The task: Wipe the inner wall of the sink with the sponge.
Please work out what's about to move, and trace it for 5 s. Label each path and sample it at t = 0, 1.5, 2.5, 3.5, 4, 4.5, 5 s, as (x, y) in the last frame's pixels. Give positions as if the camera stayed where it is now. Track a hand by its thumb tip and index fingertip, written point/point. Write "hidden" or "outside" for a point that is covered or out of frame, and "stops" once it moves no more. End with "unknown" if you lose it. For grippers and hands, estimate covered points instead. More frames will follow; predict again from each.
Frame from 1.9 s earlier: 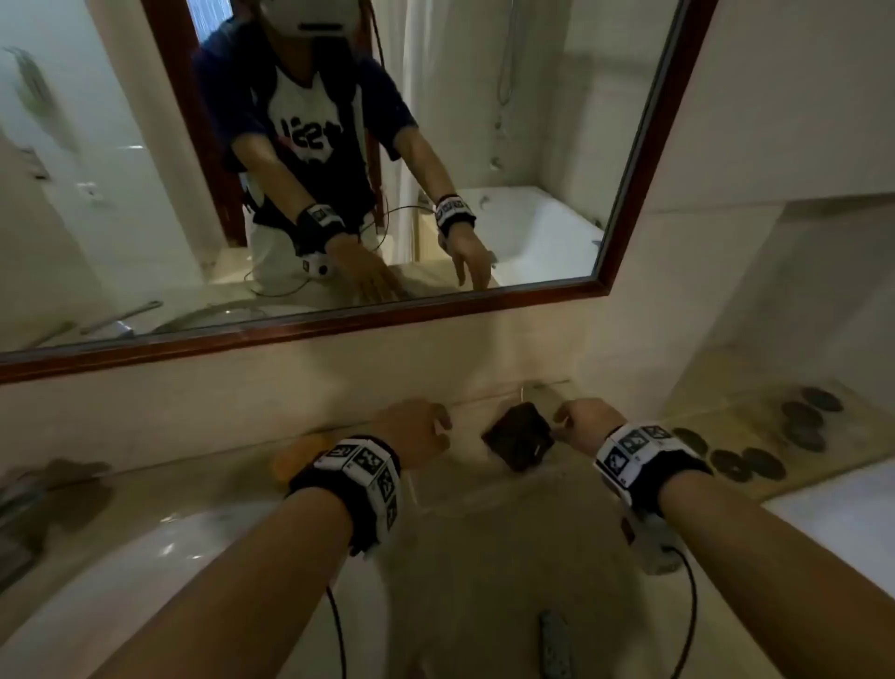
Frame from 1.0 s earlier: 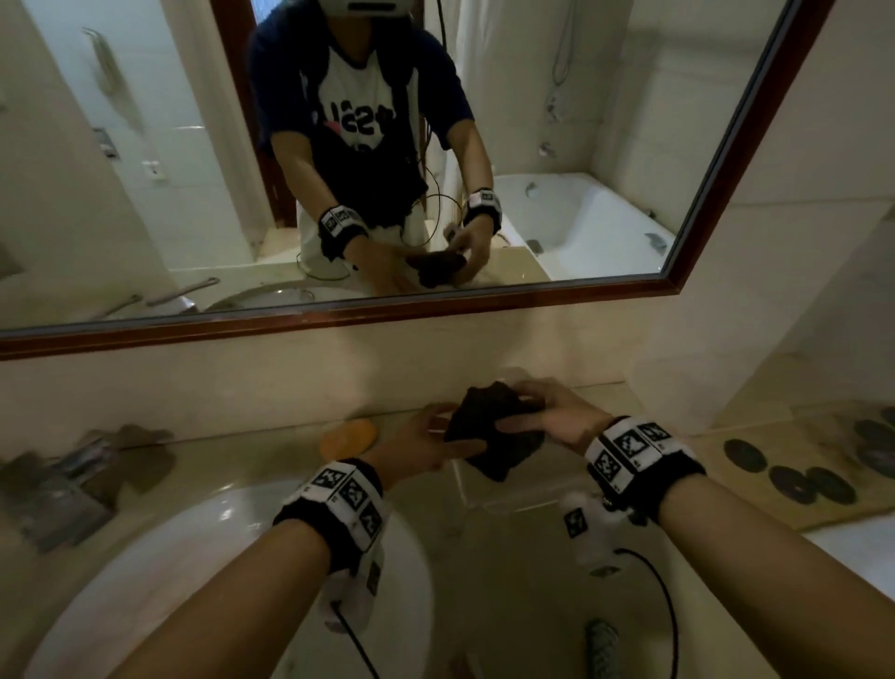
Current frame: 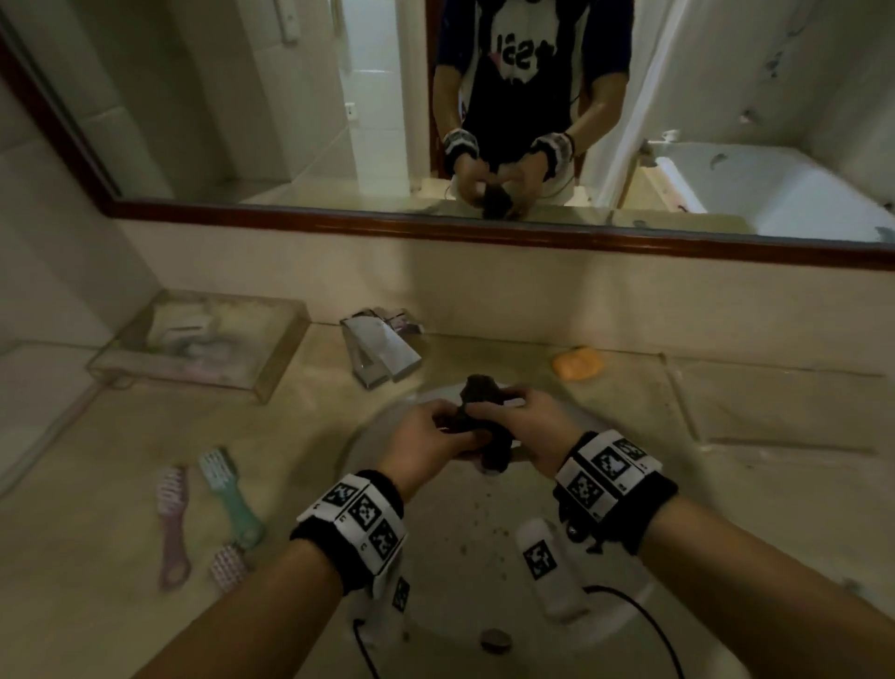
dark cloth-like sponge: (485, 423) (360, 505) (380, 478) (407, 437) (394, 459) (393, 577) (446, 457)
left hand: (487, 433)/(476, 422) (332, 496)/(353, 405) (332, 503)/(353, 404) (339, 490)/(353, 402) (335, 490)/(355, 404) (338, 492)/(354, 405) (425, 429)/(430, 435)
right hand: (461, 407)/(479, 400) (344, 508)/(361, 483) (370, 474)/(391, 458) (397, 430)/(413, 414) (391, 464)/(395, 442) (387, 575)/(382, 577) (433, 470)/(433, 452)

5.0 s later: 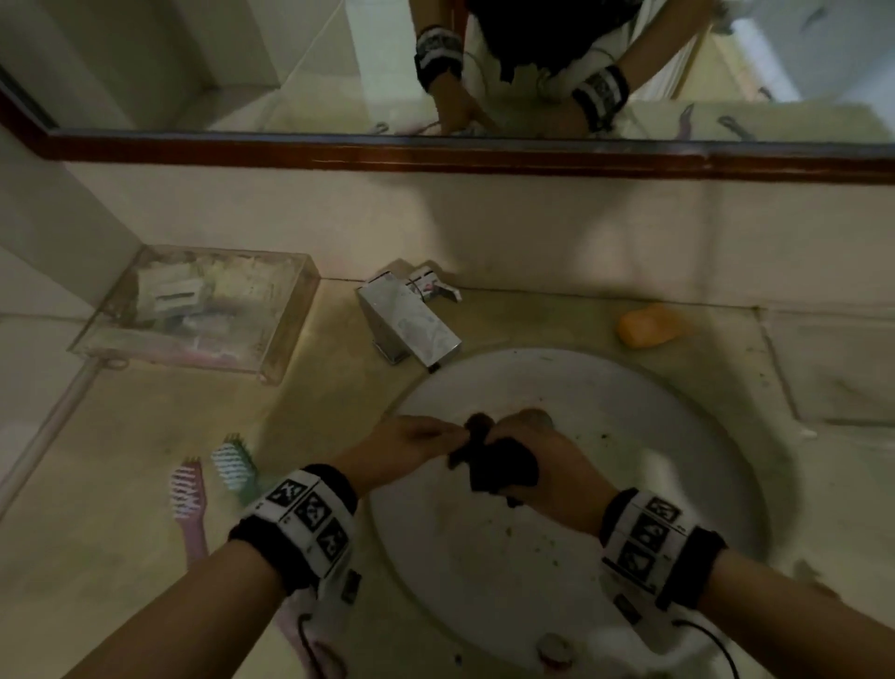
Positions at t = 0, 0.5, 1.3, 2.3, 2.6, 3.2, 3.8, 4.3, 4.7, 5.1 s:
dark cloth-like sponge: (495, 458) (481, 479) (508, 566) (500, 528) (498, 517) (479, 522) (492, 489) (473, 428) (503, 486) (490, 412)
left hand: (470, 431)/(474, 431) (489, 486)/(484, 460) (517, 558)/(489, 560) unknown
right hand: (481, 478)/(480, 453) (579, 524)/(553, 426) (797, 675)/(712, 508) (744, 525)/(706, 403) (740, 516)/(708, 397) (738, 498)/(706, 385) (731, 491)/(704, 382) (716, 486)/(703, 381) (714, 483)/(703, 380) (715, 477)/(701, 380)

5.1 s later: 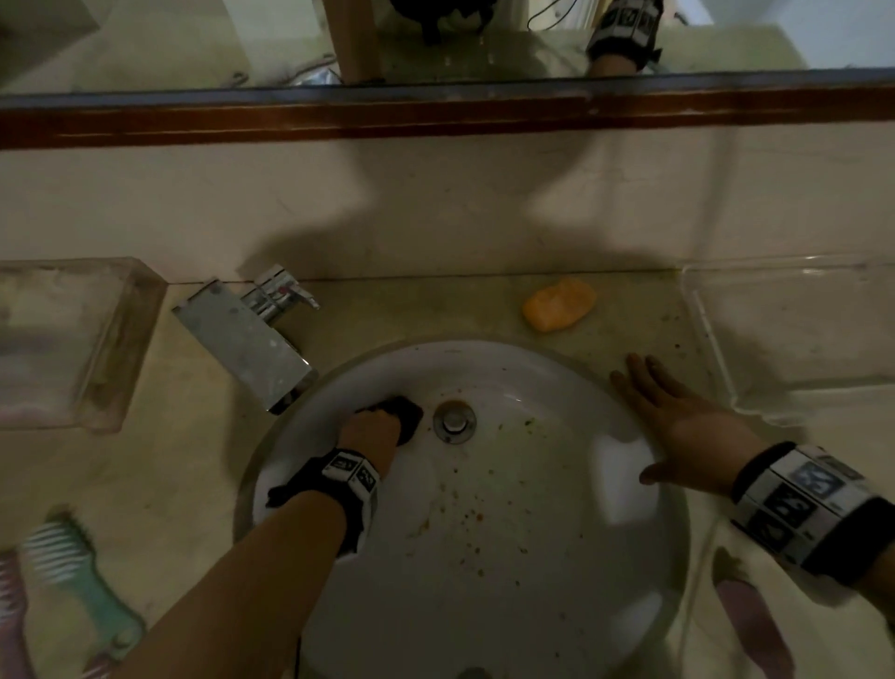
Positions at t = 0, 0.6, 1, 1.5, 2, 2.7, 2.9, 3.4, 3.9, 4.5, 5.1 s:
dark cloth-like sponge: (400, 417) (434, 504) (415, 387) (421, 417) (441, 532) (447, 492) (526, 434) (480, 407) (475, 401) (412, 411) (484, 360)
left hand: (385, 432)/(384, 422) (424, 513)/(418, 519) (403, 405)/(397, 403) (409, 424)/(405, 424) (427, 530)/(424, 528) (396, 500)/(396, 463) (263, 435)/(276, 403) (269, 452)/(254, 377) (264, 490)/(262, 402) (268, 468)/(258, 387) (266, 466)/(258, 383)
right hand: (633, 470)/(615, 362) (628, 470)/(616, 362) (625, 468)/(616, 360) (623, 459)/(614, 358) (627, 460)/(616, 359) (453, 499)/(447, 469) (516, 415)/(531, 420) (475, 398)/(480, 389) (476, 390)/(488, 395) (411, 415)/(417, 411) (455, 418)/(463, 404)

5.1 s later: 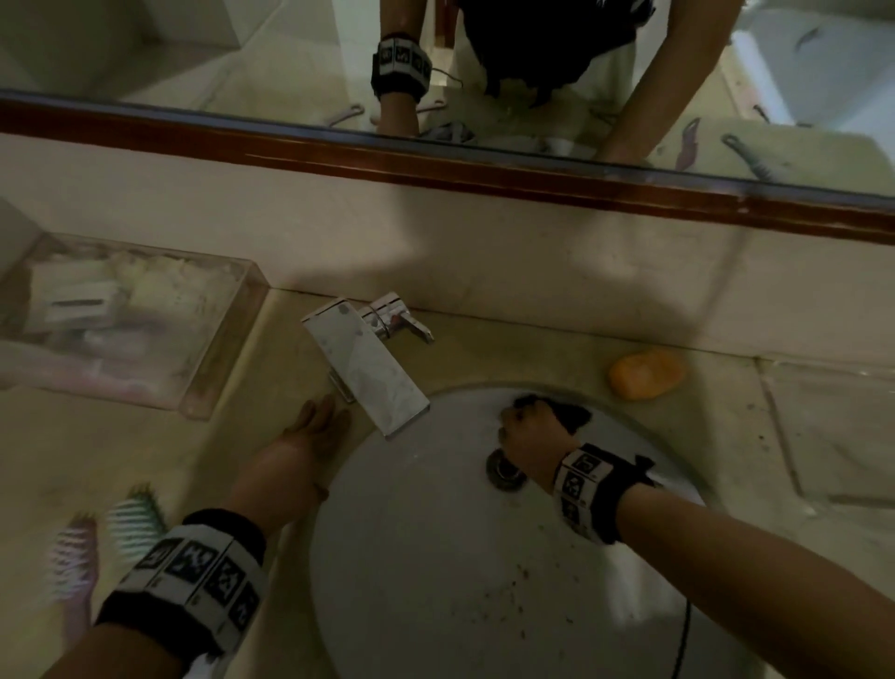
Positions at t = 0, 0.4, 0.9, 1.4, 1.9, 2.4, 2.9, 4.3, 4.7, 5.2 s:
dark cloth-like sponge: (557, 414) (531, 492) (521, 434) (571, 474) (565, 489) (645, 593) (642, 657) (521, 626) outside outside
left hand: (340, 482)/(343, 398) (341, 485)/(344, 397) (334, 484)/(333, 401) (328, 506)/(341, 405) (332, 551)/(339, 440) (336, 550)/(332, 438) (316, 607)/(341, 466) (324, 593)/(339, 499) (323, 601)/(340, 496) (321, 600)/(343, 499)
right hand: (519, 467)/(529, 454) (531, 489)/(532, 483) (487, 462)/(503, 434) (573, 471)/(584, 490) (562, 470)/(573, 474) (639, 583)/(634, 533) (640, 636)/(623, 584) (523, 612)/(512, 590) (527, 674)/(511, 656) outside/(476, 663)

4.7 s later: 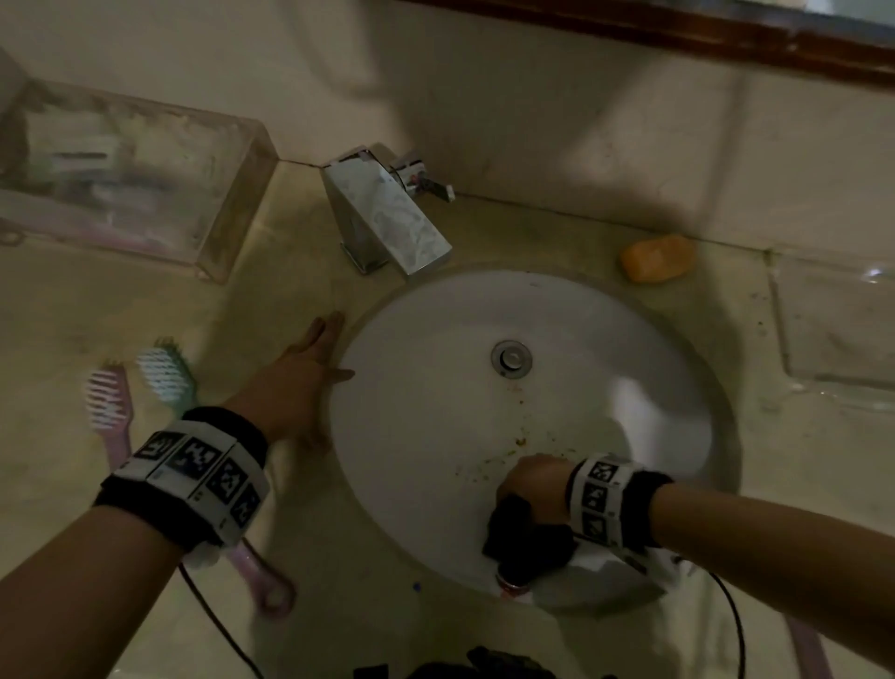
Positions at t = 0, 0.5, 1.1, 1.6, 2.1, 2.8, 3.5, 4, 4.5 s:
dark cloth-like sponge: (526, 545) (494, 549) (466, 486) (473, 406) (434, 465) (567, 533) (542, 388) (579, 492) (516, 393)
left hand: (342, 445)/(355, 363) (341, 445)/(358, 365) (340, 443)/(360, 366) (345, 442)/(363, 367) (344, 444)/(361, 373) (348, 446)/(359, 372) (345, 449)/(359, 376) (340, 450)/(353, 379) (335, 455)/(351, 385)
right hand: (523, 516)/(508, 507) (486, 528)/(477, 509) (460, 474)/(463, 453) (488, 389)/(492, 374) (435, 445)/(430, 425) (556, 505)/(527, 493) (538, 377)/(526, 359) (558, 460)/(537, 435) (516, 372)/(511, 358)

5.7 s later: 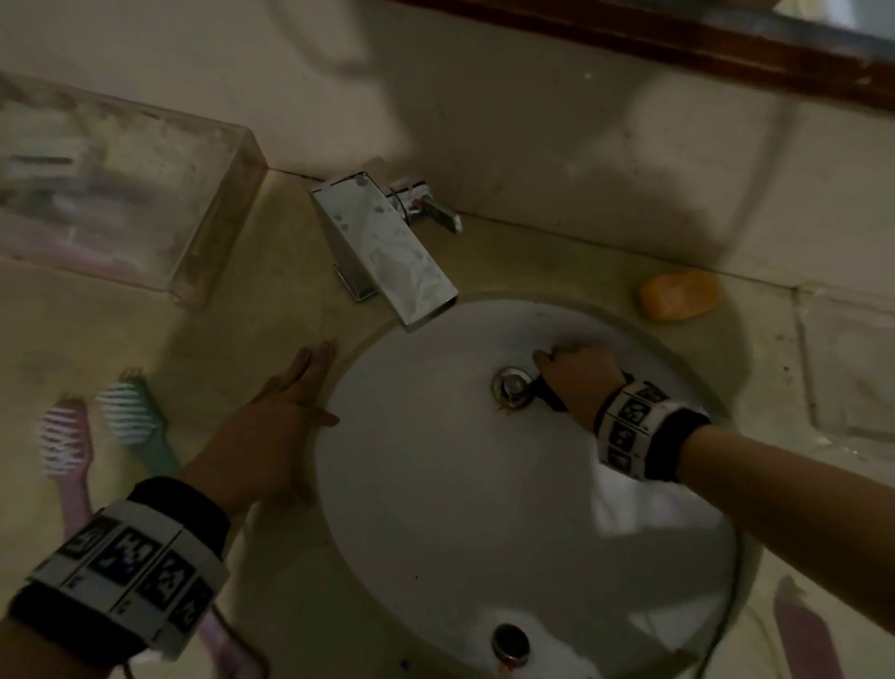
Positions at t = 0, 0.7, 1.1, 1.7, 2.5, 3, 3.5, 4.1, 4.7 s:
dark cloth-like sponge: (547, 391) (564, 429) (542, 356) (557, 366) (531, 426) (502, 491) (455, 622) (482, 612) (523, 503)
left hand: (330, 502)/(344, 420) (327, 509)/(345, 423) (341, 500)/(349, 417) (337, 507)/(345, 423) (346, 478)/(356, 408) (511, 498)/(514, 431) (472, 604)/(453, 577) (447, 647)/(472, 595) (493, 494)/(501, 474)
right hand: (545, 386)/(539, 346) (567, 390)/(578, 369) (547, 368)/(549, 336) (553, 356)/(558, 354) (525, 418)/(539, 405) (508, 476)/(505, 446) (711, 517)/(701, 487) (741, 555)/(711, 505) (770, 525)/(721, 435)

